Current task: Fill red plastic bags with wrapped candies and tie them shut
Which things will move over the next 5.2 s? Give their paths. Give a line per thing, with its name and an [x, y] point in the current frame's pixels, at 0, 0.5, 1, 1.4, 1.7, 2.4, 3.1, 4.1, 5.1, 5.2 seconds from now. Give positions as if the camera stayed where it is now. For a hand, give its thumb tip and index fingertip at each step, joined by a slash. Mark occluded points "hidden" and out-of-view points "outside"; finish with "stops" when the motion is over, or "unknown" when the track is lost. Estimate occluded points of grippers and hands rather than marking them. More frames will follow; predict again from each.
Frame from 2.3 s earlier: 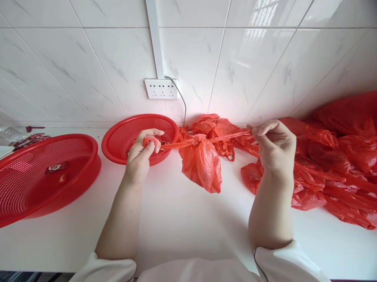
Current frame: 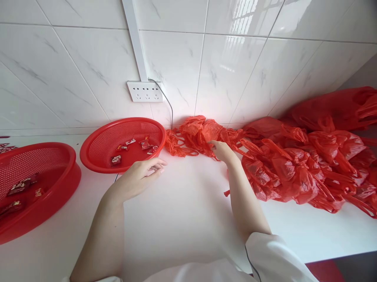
red plastic bag: hidden [205, 142] [204, 172] [170, 187] [158, 213] [181, 219] [188, 153] [184, 173] [177, 177] [181, 179]
empty red plastic bag: hidden [208, 130] [205, 135] [220, 152] [239, 138] [223, 129] stops
left hand: [165, 171]/[167, 165] [171, 172]/[175, 170] [186, 173]/[179, 147] [172, 170]/[173, 171] [172, 181]/[172, 171] [182, 198]/[180, 197] [153, 149]/[156, 150] [164, 166]/[164, 166] [179, 182]/[183, 186] [172, 178]/[174, 178]
right hand: [214, 146]/[208, 142] [209, 146]/[204, 141] [205, 158]/[194, 146] [238, 136]/[239, 113] [248, 134]/[256, 114] [210, 152]/[210, 144] [228, 134]/[234, 153] [191, 164]/[189, 155] [190, 179]/[192, 176] [195, 177]/[197, 174]

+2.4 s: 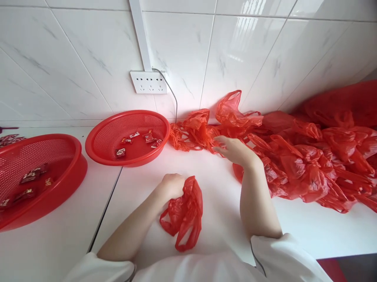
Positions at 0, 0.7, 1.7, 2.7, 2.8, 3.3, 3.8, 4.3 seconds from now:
red plastic bag: [185, 211] [195, 146] [189, 167] [182, 171] [186, 174] [182, 183] [176, 185] [170, 190]
left hand: [185, 192]/[184, 190] [157, 142]/[160, 143] [168, 160]/[168, 160] [183, 176]/[188, 180] [176, 172]/[178, 171] [160, 194]/[182, 172] [162, 175]/[168, 168] [144, 164]/[148, 159]
right hand: [216, 146]/[215, 138] [238, 128]/[242, 148] [196, 158]/[194, 149] [194, 173]/[196, 170] [199, 171]/[201, 168] [190, 182]/[180, 165] unknown

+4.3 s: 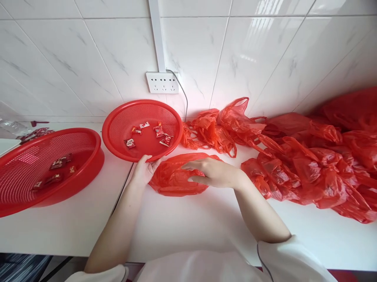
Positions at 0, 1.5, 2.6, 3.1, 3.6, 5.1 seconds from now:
small red colander: [143, 131] [164, 118] [173, 120] [150, 113] [159, 114] [155, 114]
red and white candy packet: [166, 140] [186, 152] [185, 171] stops
left hand: [155, 157]/[158, 152] [168, 165]/[169, 160] [174, 168]/[174, 161] [163, 163]/[161, 155] [170, 167]/[167, 155] [166, 165]/[164, 153]
right hand: [192, 179]/[180, 170] [192, 147]/[196, 155] [184, 164]/[182, 162] [189, 154]/[189, 159] [184, 158]/[181, 157] [187, 152]/[187, 155]

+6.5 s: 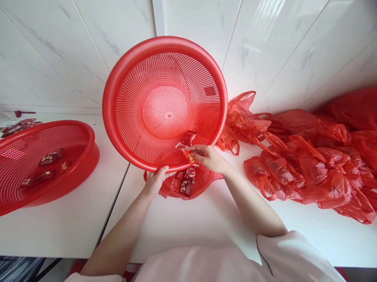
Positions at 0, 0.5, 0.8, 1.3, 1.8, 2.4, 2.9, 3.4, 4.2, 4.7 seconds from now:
small red colander: [165, 106] [160, 104] [185, 107] [166, 104] [158, 98] [189, 113] [187, 114] [158, 107] [157, 103] [172, 109]
red and gold wrapped candy: [191, 158] [180, 176] [180, 176] [180, 176] [180, 176] [180, 176] [180, 176] [180, 176] hidden hidden
white and red wrapped candy: [181, 146] [181, 146] [186, 153] [186, 160] [177, 185] stops
large red candy packet: [188, 138] [188, 138] [188, 138] [188, 138] [188, 138] [190, 161] [197, 146] [196, 150] [186, 182] [186, 182]
tiny orange-red candy: hidden hidden hidden hidden hidden hidden [176, 146] [176, 146] [176, 146] [186, 162]
left hand: [168, 165]/[167, 154] [168, 165]/[166, 153] [175, 170]/[177, 159] [169, 165]/[169, 155] [165, 164]/[165, 155] [174, 171]/[177, 165] [173, 170]/[175, 167] [163, 162]/[164, 157] [162, 163]/[163, 154] [165, 164]/[168, 157]
right hand: [193, 155]/[186, 153] [192, 153]/[187, 152] [187, 162]/[182, 155] [189, 159]/[185, 154] [189, 158]/[184, 157] [190, 170]/[183, 153] [195, 151]/[193, 145] [196, 154]/[193, 152] [192, 155]/[188, 148] [187, 165]/[179, 157]

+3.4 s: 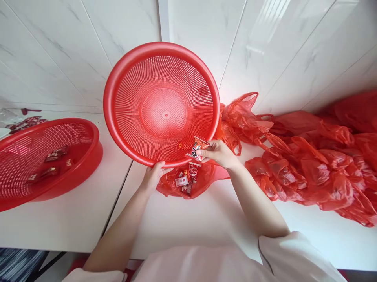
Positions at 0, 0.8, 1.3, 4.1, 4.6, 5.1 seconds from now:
small red colander: [162, 106] [161, 102] [176, 108] [153, 130] stops
large red colander: [47, 161] [47, 161] [47, 161] outside [38, 169] [32, 153]
large red candy packet: [199, 149] [187, 181] [187, 181] [187, 181] [187, 181] hidden
tiny orange-red candy: [180, 145] [180, 145] [188, 160] hidden hidden hidden
right hand: [198, 153]/[195, 151] [195, 154]/[191, 147] [190, 163]/[182, 156] [101, 207]/[100, 186] [90, 176]/[95, 157] [156, 192]/[148, 176]

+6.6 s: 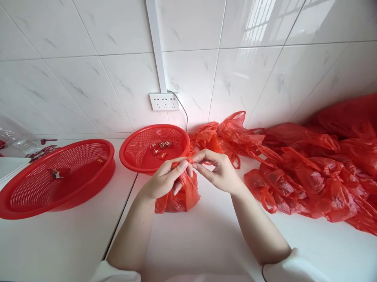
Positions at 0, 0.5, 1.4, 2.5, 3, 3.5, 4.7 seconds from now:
red plastic bag: [178, 190] [185, 186] [189, 175] [215, 192] [369, 143] [308, 148] hidden
crumpled red plastic bag: hidden hidden hidden [206, 140] [206, 140] [206, 140] [191, 195]
left hand: [187, 160]/[191, 176] [178, 152]/[186, 159] [177, 158]/[180, 156] [180, 163]/[177, 163] [178, 167]/[176, 167] [183, 172]/[181, 172] [201, 167]/[195, 168]
right hand: [197, 165]/[191, 162] [204, 188]/[202, 188] [204, 156]/[197, 153] [209, 198]/[203, 180] [355, 147]/[354, 128] [295, 142]/[292, 142] [204, 157]/[211, 167]

